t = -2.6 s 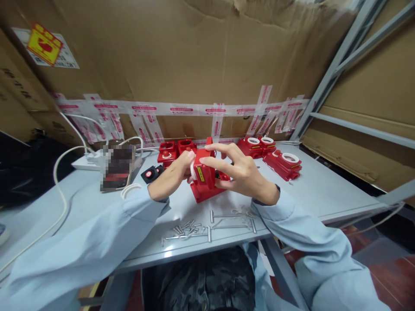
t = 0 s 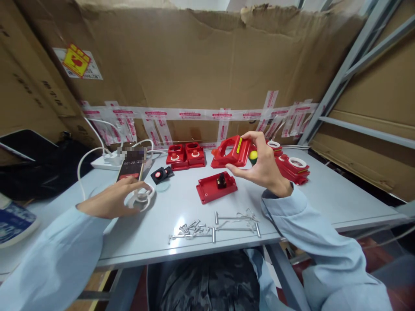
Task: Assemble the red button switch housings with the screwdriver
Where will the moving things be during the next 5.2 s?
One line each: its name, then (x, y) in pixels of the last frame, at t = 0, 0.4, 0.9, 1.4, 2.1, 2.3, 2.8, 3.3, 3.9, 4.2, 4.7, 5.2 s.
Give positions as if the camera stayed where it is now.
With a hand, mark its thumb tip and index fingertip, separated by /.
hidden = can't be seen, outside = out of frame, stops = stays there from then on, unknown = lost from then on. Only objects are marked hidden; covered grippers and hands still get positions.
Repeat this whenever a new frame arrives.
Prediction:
red housing cover with yellow label: (232, 152) (232, 155) (218, 178) (212, 179) (215, 166) (211, 156) (206, 151) stops
red housing base plate: (217, 187) (217, 187) (218, 190) (214, 190) (213, 180) (211, 166) (208, 162) stops
white plastic ring: (139, 199) (141, 190) stops
red switch housing with white ring: (294, 168) (294, 168) (294, 168) (294, 168) (294, 168) (294, 168) (294, 168) (282, 173) (195, 184) (193, 182) (193, 177) (192, 176)
small metal hammer on a chain: hidden hidden hidden hidden hidden hidden hidden hidden (218, 197) (217, 193) (213, 191) (207, 193)
left hand: (139, 203)/(148, 188) (197, 198)/(197, 177) (210, 196)/(208, 167) (204, 198)/(204, 175) (202, 187)/(201, 179) (199, 185)/(200, 178) (196, 187)/(197, 180) (197, 188)/(198, 183) (201, 198)/(201, 165) (198, 195)/(201, 168) (198, 190)/(198, 164) (199, 190)/(198, 164)
right hand: (229, 167)/(241, 140) (232, 164)/(236, 143) (228, 185)/(224, 166) (221, 188)/(218, 168) (219, 180)/(216, 173) (220, 164)/(214, 161) (242, 150)/(243, 142) (280, 174)/(287, 165) (196, 190)/(195, 169) (219, 183)/(220, 184) (218, 184)/(218, 190) (219, 185)/(217, 186)

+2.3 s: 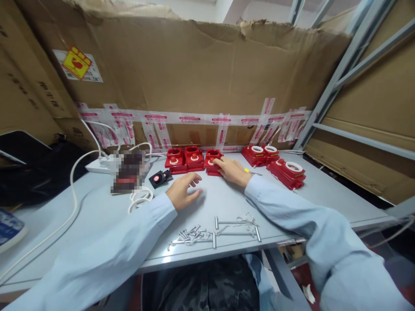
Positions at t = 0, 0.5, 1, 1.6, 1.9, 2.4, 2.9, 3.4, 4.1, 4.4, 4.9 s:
red switch housing with white ring: (287, 173) (287, 173) (281, 178) (200, 189) (197, 187) (198, 182) (197, 181) (190, 179) (193, 175) (194, 176) (183, 167)
small metal hammer on a chain: hidden hidden hidden (219, 202) (218, 197) (215, 195) (209, 197) (201, 198) (197, 198) (198, 198) (201, 200)
left hand: (200, 190)/(200, 183) (196, 191)/(198, 185) (197, 192)/(199, 187) (202, 203)/(202, 169) (199, 200)/(202, 173) (199, 194)/(200, 169) (200, 194)/(199, 169) (197, 187)/(191, 166) (200, 188)/(194, 163) (201, 191)/(194, 164) (191, 179)/(184, 157)
right hand: (221, 168)/(214, 165) (242, 154)/(243, 147) (279, 178)/(285, 169) (198, 194)/(196, 174) (220, 188)/(221, 189) (219, 188)/(219, 194) (220, 190)/(218, 190) (218, 184)/(214, 181) (219, 179)/(217, 182) (221, 183)/(220, 184) (210, 196)/(207, 195)

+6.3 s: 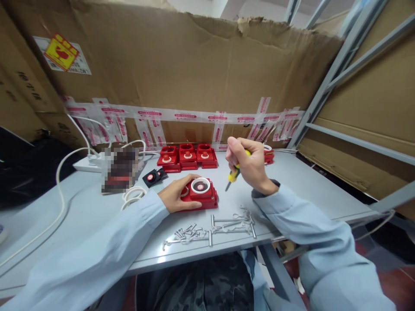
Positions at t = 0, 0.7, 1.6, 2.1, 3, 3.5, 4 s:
green and yellow screwdriver: (235, 171) (222, 164) (212, 160) (216, 160) (210, 157) stops
right hand: (231, 138)/(231, 159) (229, 128)/(227, 149) (204, 150)/(209, 149) (211, 154)/(209, 149) (208, 159)/(206, 152) (209, 153)/(206, 146) (211, 159)/(208, 146)

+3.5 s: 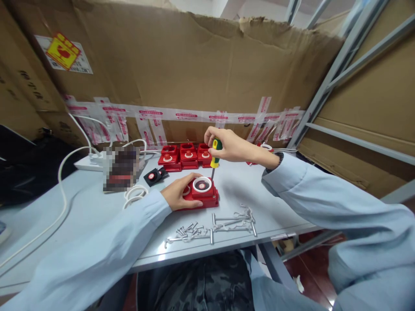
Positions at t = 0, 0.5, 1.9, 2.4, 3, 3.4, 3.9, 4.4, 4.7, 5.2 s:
green and yellow screwdriver: (216, 154) (215, 152) (219, 154) (218, 151) (224, 145) (217, 153) (228, 153) (228, 162) (225, 163) (218, 168)
left hand: (202, 204)/(204, 180) (202, 203)/(204, 181) (202, 203)/(204, 180) (202, 203)/(204, 181) (202, 202)/(203, 177) (204, 197)/(201, 198) (202, 209)/(203, 193) (201, 203)/(206, 176) stops
right hand: (212, 151)/(209, 144) (214, 157)/(211, 144) (215, 158)/(212, 138) (215, 154)/(212, 138) (222, 148)/(216, 125) (213, 156)/(206, 128) (223, 158)/(217, 135) (223, 164)/(218, 142) (216, 164)/(217, 145) (210, 175)/(206, 163)

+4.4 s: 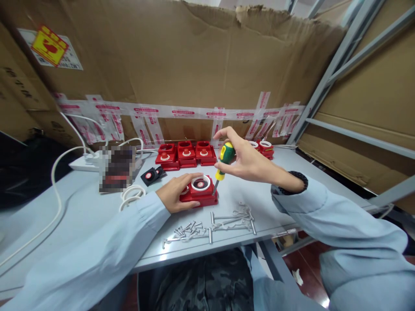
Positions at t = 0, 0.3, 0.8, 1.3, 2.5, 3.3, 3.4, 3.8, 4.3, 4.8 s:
green and yellow screwdriver: (224, 162) (222, 163) (214, 169) (217, 172) (218, 170) (219, 167) (216, 163) (213, 163) (219, 164) (218, 164)
left hand: (199, 203)/(203, 176) (199, 203)/(203, 176) (199, 204)/(204, 176) (199, 204)/(204, 177) (213, 186)/(215, 170) (221, 182)/(222, 170) (220, 182)/(219, 167) (221, 185)/(217, 173) (219, 181)/(220, 172) (220, 179)/(221, 173)
right hand: (220, 164)/(215, 142) (213, 164)/(214, 145) (207, 176)/(202, 164) (213, 170)/(213, 168) (216, 172)/(204, 163) (207, 161)/(211, 155) (207, 161)/(212, 156) (205, 165)/(213, 158) (211, 164)/(213, 156) (212, 166)/(212, 159)

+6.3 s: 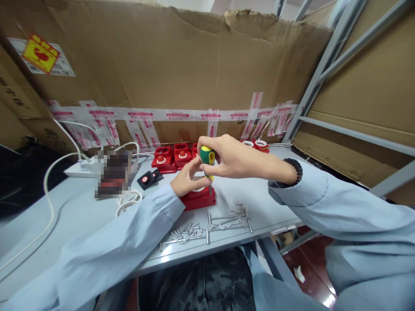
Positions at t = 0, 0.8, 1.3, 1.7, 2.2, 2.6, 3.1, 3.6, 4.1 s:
red switch housing with white ring: (198, 195) (197, 192) (196, 193) (196, 194) (194, 194) (193, 191) (198, 186) (203, 185) (202, 185)
green and yellow screwdriver: (207, 162) (211, 154) (216, 149) (219, 150) (223, 142) (216, 148) (204, 157) (200, 160) (198, 161)
left hand: (212, 180)/(212, 165) (213, 189)/(217, 171) (206, 195)/(209, 191) (209, 192)/(207, 192) (203, 194)/(200, 195) (181, 225)/(188, 221) (192, 205)/(195, 175) (194, 196)/(190, 190) (194, 195)/(189, 190)
right hand: (205, 166)/(206, 160) (210, 158)/(210, 151) (217, 152)/(217, 144) (220, 152)/(218, 145) (223, 146)/(222, 138) (216, 152)/(215, 145) (198, 157)/(204, 152) (196, 159)/(199, 154) (193, 160)/(196, 155)

